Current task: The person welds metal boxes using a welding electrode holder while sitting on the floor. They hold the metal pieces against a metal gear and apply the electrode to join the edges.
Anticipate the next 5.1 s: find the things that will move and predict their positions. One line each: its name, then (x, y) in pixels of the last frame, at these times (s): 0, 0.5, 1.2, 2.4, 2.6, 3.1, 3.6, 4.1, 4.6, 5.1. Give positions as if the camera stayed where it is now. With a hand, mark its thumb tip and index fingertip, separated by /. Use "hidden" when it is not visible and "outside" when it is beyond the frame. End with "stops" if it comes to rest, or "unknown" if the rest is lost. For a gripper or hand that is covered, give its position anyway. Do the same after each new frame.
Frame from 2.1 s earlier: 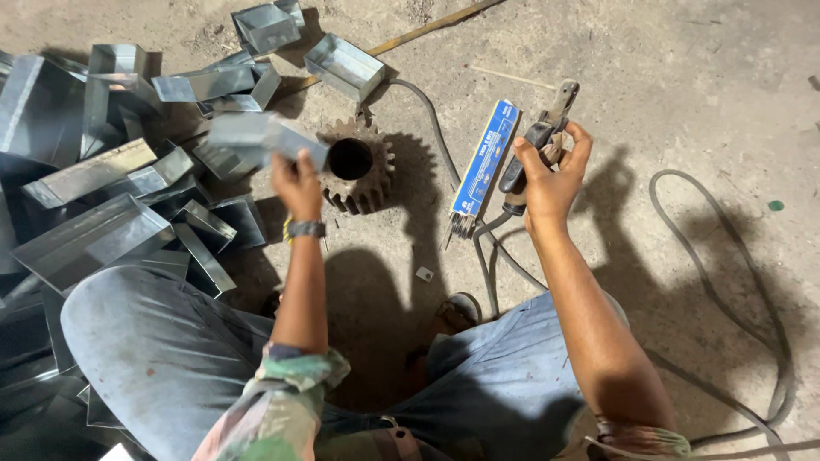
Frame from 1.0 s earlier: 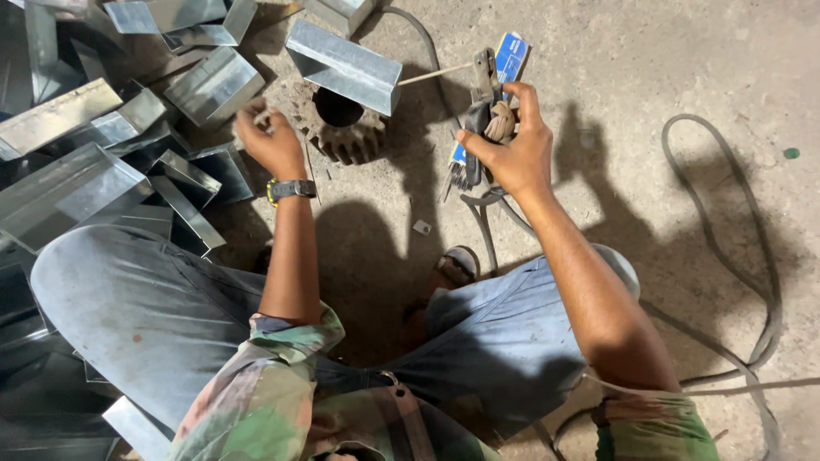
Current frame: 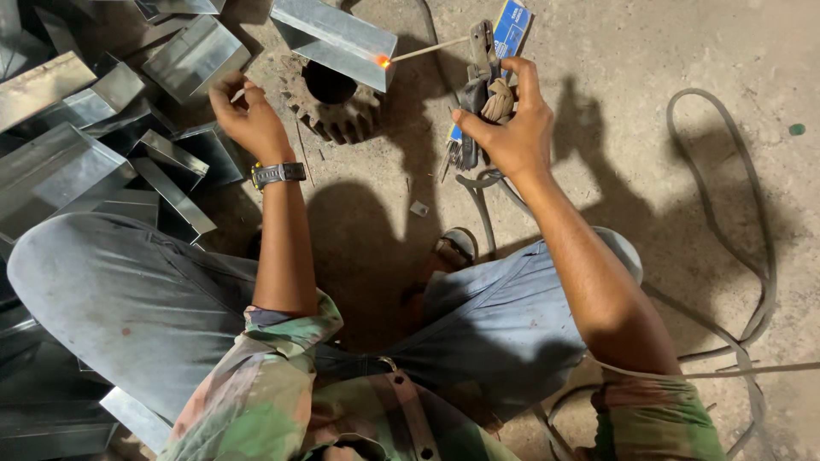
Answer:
welding electrode holder with rod: (477, 87) (483, 89) (513, 68) (477, 101) (477, 100) (480, 101) (494, 87) (505, 85) (491, 92) (482, 96)
galvanized sheet metal box: (333, 41) (333, 41) (326, 40) (322, 73) (322, 73) (322, 73) (322, 73) (323, 81) (316, 94) (314, 46)
left hand: (249, 85)/(239, 76) (256, 88)/(244, 73) (296, 28)/(287, 32) outside outside outside (315, 63)/(289, 20) (323, 110)/(320, 88) (299, 56)/(307, 67) (307, 44)/(309, 47)
right hand: (461, 112)/(501, 66) (468, 113)/(500, 65) (482, 93)/(533, 51) (460, 125)/(500, 76) (460, 125)/(500, 74) (465, 126)/(497, 78) (471, 115)/(513, 68) (479, 109)/(529, 67) (472, 116)/(513, 69) (465, 122)/(507, 74)

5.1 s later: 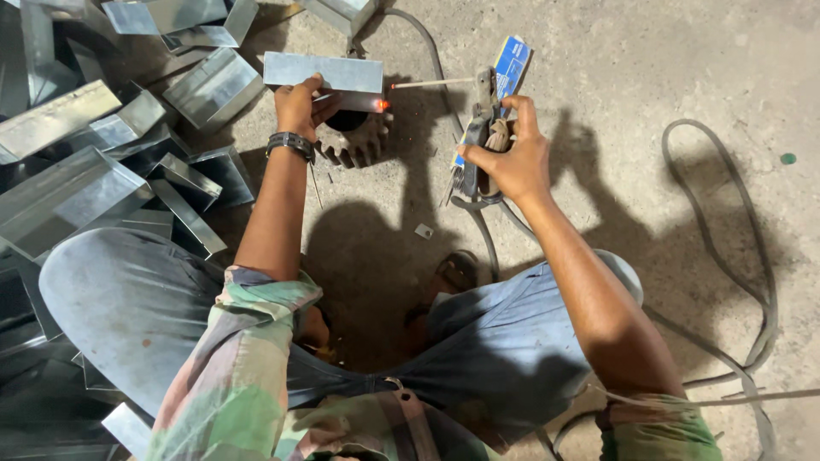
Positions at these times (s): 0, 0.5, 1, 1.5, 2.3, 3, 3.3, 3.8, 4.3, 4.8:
welding electrode holder with rod: (480, 125) (471, 129) (468, 132) (467, 134) (482, 121) (479, 123) (465, 132) (465, 134) (465, 135) (481, 119)
galvanized sheet metal box: (324, 81) (328, 81) (328, 81) (328, 81) (320, 87) (320, 108) (320, 107) (326, 112) stops
left hand: (317, 78)/(320, 81) (281, 78)/(265, 82) (242, 87)/(224, 85) (244, 86)/(224, 85) (296, 90)/(286, 99) (334, 89)/(340, 79) (328, 77)/(328, 67) (263, 24)/(257, 19) (264, 31)/(253, 22) (263, 43)/(263, 31)
right hand: (464, 150)/(504, 106) (451, 151)/(492, 104) (447, 154)/(488, 104) (448, 156)/(484, 112) (456, 142)/(500, 98) (458, 139)/(500, 100) (447, 155)/(486, 107) (450, 158)/(482, 110) (446, 161)/(477, 111) (458, 143)/(499, 98)

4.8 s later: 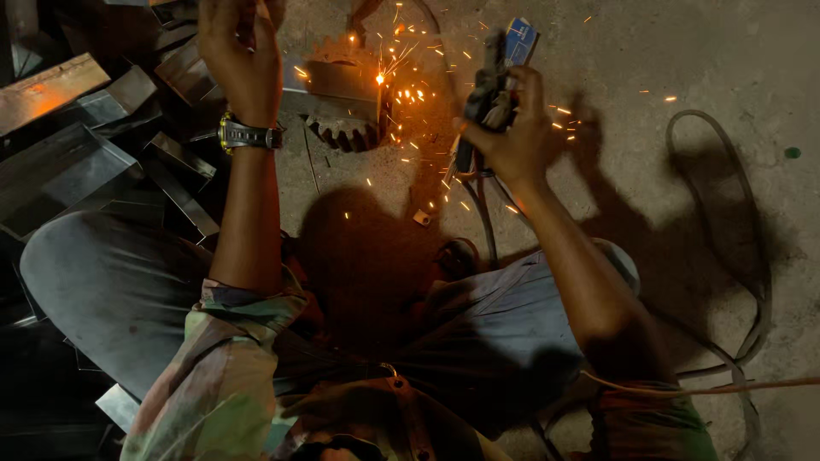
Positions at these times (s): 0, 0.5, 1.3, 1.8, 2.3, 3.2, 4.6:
welding electrode holder with rod: (484, 97) (465, 108) (462, 109) (469, 105) (476, 98) (547, 97) (521, 92)
left hand: (256, 8)/outside (267, 14)/(266, 14) (266, 6)/outside (271, 15)/(270, 14) (332, 106)/(316, 43) outside (204, 19)/outside
right hand: (460, 122)/(504, 76) (444, 135)/(485, 82) (439, 134)/(476, 82) (448, 126)/(493, 77) (452, 118)/(501, 71) (523, 106)/(576, 78) (507, 106)/(536, 76)

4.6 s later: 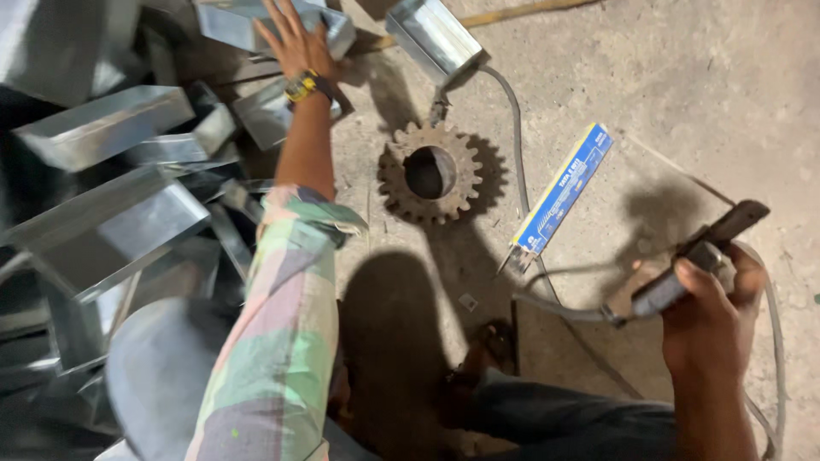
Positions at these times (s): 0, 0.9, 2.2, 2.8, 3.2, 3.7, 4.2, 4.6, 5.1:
welding electrode holder with rod: (698, 259) (676, 270) (617, 248) (611, 243) (605, 240) (604, 240) (613, 246) (613, 251) (627, 239)
galvanized sheet metal box: hidden (308, 110) (438, 126) stops
galvanized sheet metal box: (275, 26) (323, 22) stops
left hand: (322, 40)/(316, 10) (333, 147)/(332, 142) (369, 154)/(351, 146) (368, 155)/(347, 146) (371, 157)/(350, 146) (371, 156)/(350, 147) (375, 154)/(353, 143) (377, 151)/(353, 141) (379, 148)/(357, 140)
right hand: (682, 269)/(717, 248) (669, 262)/(719, 248) (593, 260)/(643, 235) (587, 255)/(636, 229) (580, 255)/(630, 226) (580, 256)/(628, 226) (586, 261)/(633, 236) (587, 263)/(636, 239) (606, 252)/(652, 234)

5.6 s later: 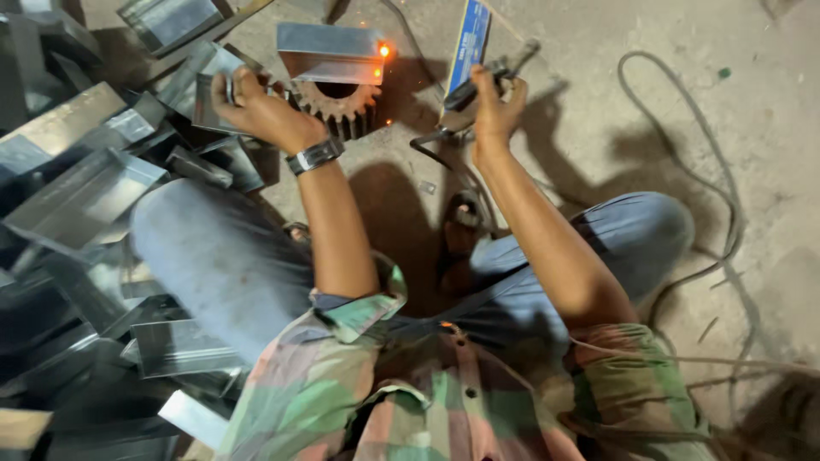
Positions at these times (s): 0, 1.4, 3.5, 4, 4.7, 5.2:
welding electrode holder with rod: (487, 79) (462, 79) (442, 73) (497, 3) (479, 2) outside
galvanized sheet metal box: (331, 54) (333, 50) (322, 20) (333, 31) (325, 62) outside
left hand: (245, 65)/(227, 69) (339, 23)/(329, 22) outside (333, 54)/(330, 25) (301, 21)/(309, 32) outside
right hand: (479, 70)/(496, 74) (442, 87)/(477, 70) (427, 95)/(451, 58) (485, 4)/outside (468, 12)/outside (468, 10)/outside

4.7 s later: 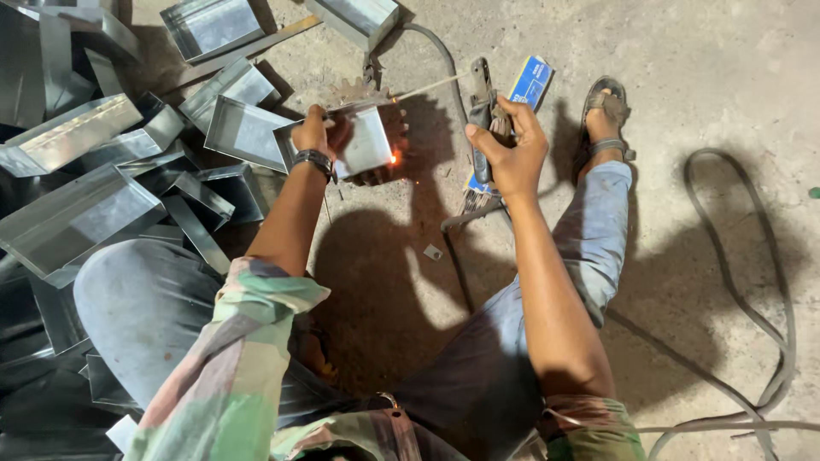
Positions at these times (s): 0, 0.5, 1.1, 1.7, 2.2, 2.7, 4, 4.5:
galvanized sheet metal box: (336, 143) (333, 91) (333, 84) (333, 84) (333, 84) (326, 85) (340, 101) (340, 101)
left hand: (316, 104)/(325, 113) (328, 89)/(321, 89) (255, 107)/(238, 107) (259, 104)/(243, 104) (279, 107)/(259, 94) (304, 75)/(300, 75) (270, 53)/(265, 59) (277, 66)/(267, 68)
right hand: (471, 128)/(495, 100) (471, 127)/(497, 98) (463, 126)/(488, 97) (462, 128)/(487, 94) (467, 128)/(487, 93) (476, 116)/(503, 93) (464, 139)/(483, 105) (463, 140)/(478, 104)

